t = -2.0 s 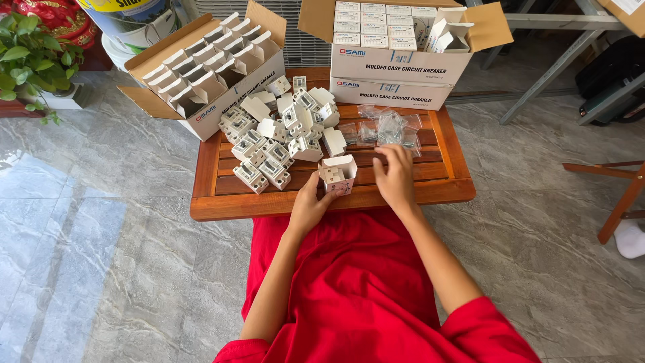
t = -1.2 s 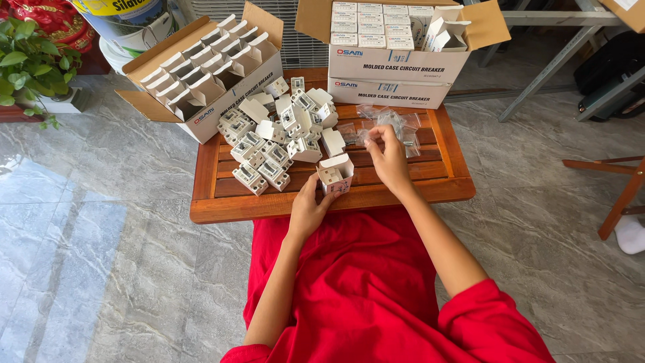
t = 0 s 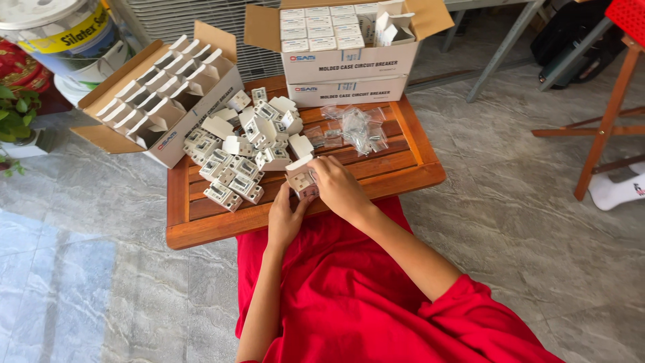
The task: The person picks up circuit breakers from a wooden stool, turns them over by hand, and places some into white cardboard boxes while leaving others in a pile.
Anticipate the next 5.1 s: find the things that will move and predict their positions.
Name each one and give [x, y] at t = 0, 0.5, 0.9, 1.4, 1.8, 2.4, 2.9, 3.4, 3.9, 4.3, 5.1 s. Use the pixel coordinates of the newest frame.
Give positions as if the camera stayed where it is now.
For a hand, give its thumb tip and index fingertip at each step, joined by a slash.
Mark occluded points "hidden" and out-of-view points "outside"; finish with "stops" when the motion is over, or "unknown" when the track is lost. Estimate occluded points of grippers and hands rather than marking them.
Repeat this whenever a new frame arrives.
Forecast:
small white cardboard box: [302, 178] [302, 177] [302, 180] [304, 181] [306, 183] [304, 181] [308, 179] [352, 87] outside outside outside
left hand: [312, 198]/[297, 181] [313, 198]/[298, 179] [308, 198]/[279, 173] [305, 190]/[302, 180] [307, 186]/[286, 179] [304, 189]/[304, 183] [303, 198]/[295, 178] [328, 122]/[322, 96] [329, 83]/[328, 57] [328, 84]/[325, 74] [326, 83]/[323, 76]
right hand: [318, 173]/[309, 169] [314, 174]/[306, 174] [312, 186]/[307, 177] [320, 178]/[311, 167] [311, 171]/[305, 163] [313, 180]/[304, 175] [300, 195]/[311, 169] [352, 89]/[368, 67] outside outside outside

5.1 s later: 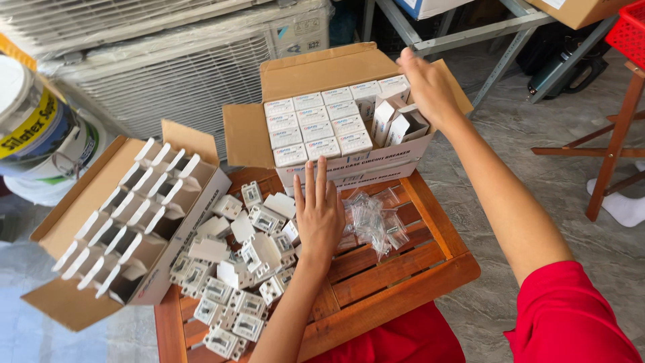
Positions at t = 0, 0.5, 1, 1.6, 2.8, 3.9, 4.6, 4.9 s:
white circuit breaker: [225, 344] [225, 344] [225, 344] [219, 339] [344, 336] outside outside outside
left hand: [337, 193]/[332, 185] [304, 246]/[306, 235] [327, 361]/[327, 340] outside [318, 360]/[349, 332] outside outside outside
right hand: [406, 51]/[396, 61] [383, 151]/[385, 130] [328, 269]/[326, 258] [228, 362]/[205, 346] outside outside outside outside

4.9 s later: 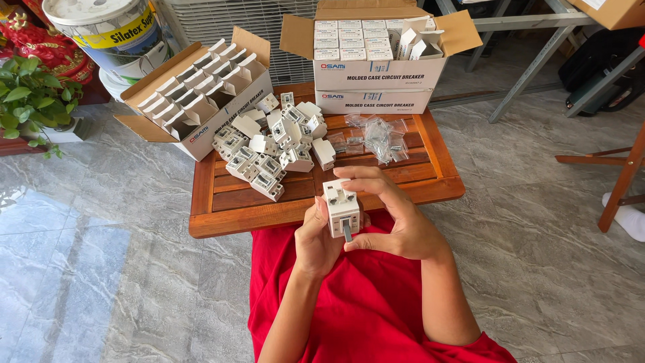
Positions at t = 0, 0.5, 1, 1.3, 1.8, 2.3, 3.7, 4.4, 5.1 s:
white circuit breaker: [342, 208] [344, 211] [346, 206] [347, 203] [341, 199] [341, 197] [342, 197] [346, 193] [352, 192]
left hand: [318, 195]/[347, 193] [321, 199]/[351, 197] [324, 198]/[352, 188] [328, 196]/[346, 179] [322, 187]/[346, 176] [321, 188]/[335, 170] [323, 194]/[330, 170] [336, 204]/[329, 173] [334, 202]/[338, 179]
right hand: [343, 249]/[340, 185] [343, 251]/[344, 189] [347, 220]/[348, 179] [391, 181]/[349, 165] [368, 180]/[343, 164] [355, 182]/[338, 165] [346, 222]/[356, 177] [365, 204]/[361, 177] [364, 203]/[370, 181]

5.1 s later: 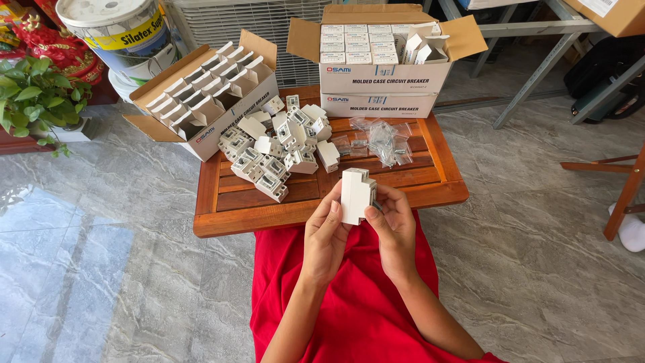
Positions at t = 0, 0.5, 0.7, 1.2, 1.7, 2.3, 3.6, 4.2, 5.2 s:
white circuit breaker: [357, 196] [358, 194] [359, 196] [352, 200] [351, 204] [358, 212] [351, 215] [358, 217] [351, 219]
left hand: [338, 205]/[343, 182] [347, 213]/[334, 180] [355, 217]/[336, 183] [362, 226]/[336, 189] [365, 228]/[334, 189] [356, 231]/[338, 190] [364, 237]/[333, 201] [368, 241]/[341, 203] [333, 227]/[335, 198]
right hand: [369, 206]/[374, 185] [382, 200]/[374, 185] [383, 197]/[372, 184] [370, 199]/[349, 196] [367, 201]/[350, 205] [371, 201]/[351, 205] [374, 211]/[353, 210] [374, 212]/[356, 224] [366, 216]/[352, 234]

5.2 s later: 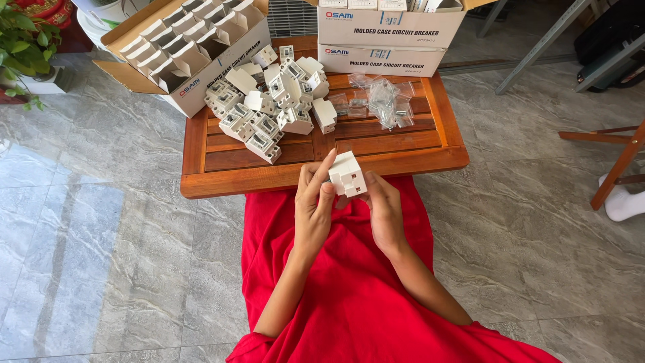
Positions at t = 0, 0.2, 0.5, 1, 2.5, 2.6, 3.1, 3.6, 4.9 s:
white circuit breaker: [348, 175] [349, 175] [349, 175] [351, 176] [352, 179] [349, 180] [347, 180] [342, 166] [369, 167]
left hand: [329, 183]/[331, 152] [321, 181]/[330, 152] [320, 180]/[330, 152] [325, 180]/[334, 153] [334, 180]/[337, 165] [330, 181]/[335, 166] [329, 181]/[335, 166] [333, 182]/[330, 169] outside
right hand: [364, 172]/[349, 191] [361, 169]/[344, 191] [363, 174]/[343, 190] [365, 174]/[345, 192] [349, 193]/[354, 148] [345, 193]/[351, 150] [346, 193]/[365, 151] [353, 180]/[357, 162] [362, 170]/[367, 163]

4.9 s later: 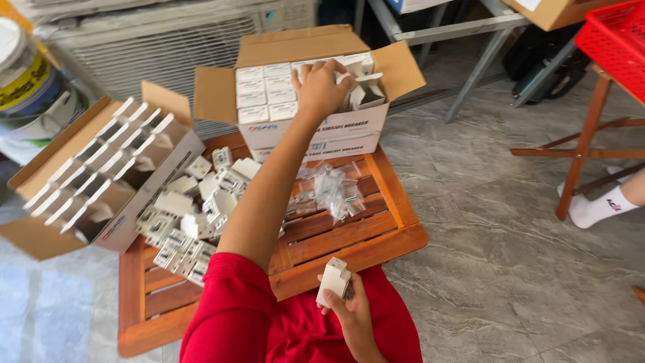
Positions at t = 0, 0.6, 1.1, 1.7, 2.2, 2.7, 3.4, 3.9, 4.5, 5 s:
white circuit breaker: [334, 282] [332, 270] [292, 294] [293, 278] [277, 285] [275, 282] [275, 282] [273, 281] [269, 263] [268, 264]
small white cardboard box: [345, 86] [292, 102] [278, 275] [273, 301] [276, 301] [274, 304] [274, 289] [274, 287] [272, 272] [270, 274]
small clear bag of screws: [286, 203] [286, 203] [286, 203] [286, 203] [286, 203] [286, 203] [286, 203] [286, 203] [286, 203] [292, 218]
left hand: [351, 79]/[345, 76] [290, 104]/[281, 87] [272, 270]/[276, 255] [263, 287]/[273, 269] [265, 279]/[271, 265] [261, 277]/[275, 270] [267, 282]/[273, 266] [282, 292]/[248, 261] [275, 281]/[260, 259] [274, 284]/[259, 261]
right hand: [327, 291]/[331, 275] [326, 279]/[332, 261] [281, 312]/[292, 280] [284, 298]/[300, 264] [276, 301]/[273, 274] [284, 296]/[275, 271] [279, 295]/[281, 282] [284, 295]/[279, 282] [296, 220]/[287, 204] [299, 218]/[291, 217]

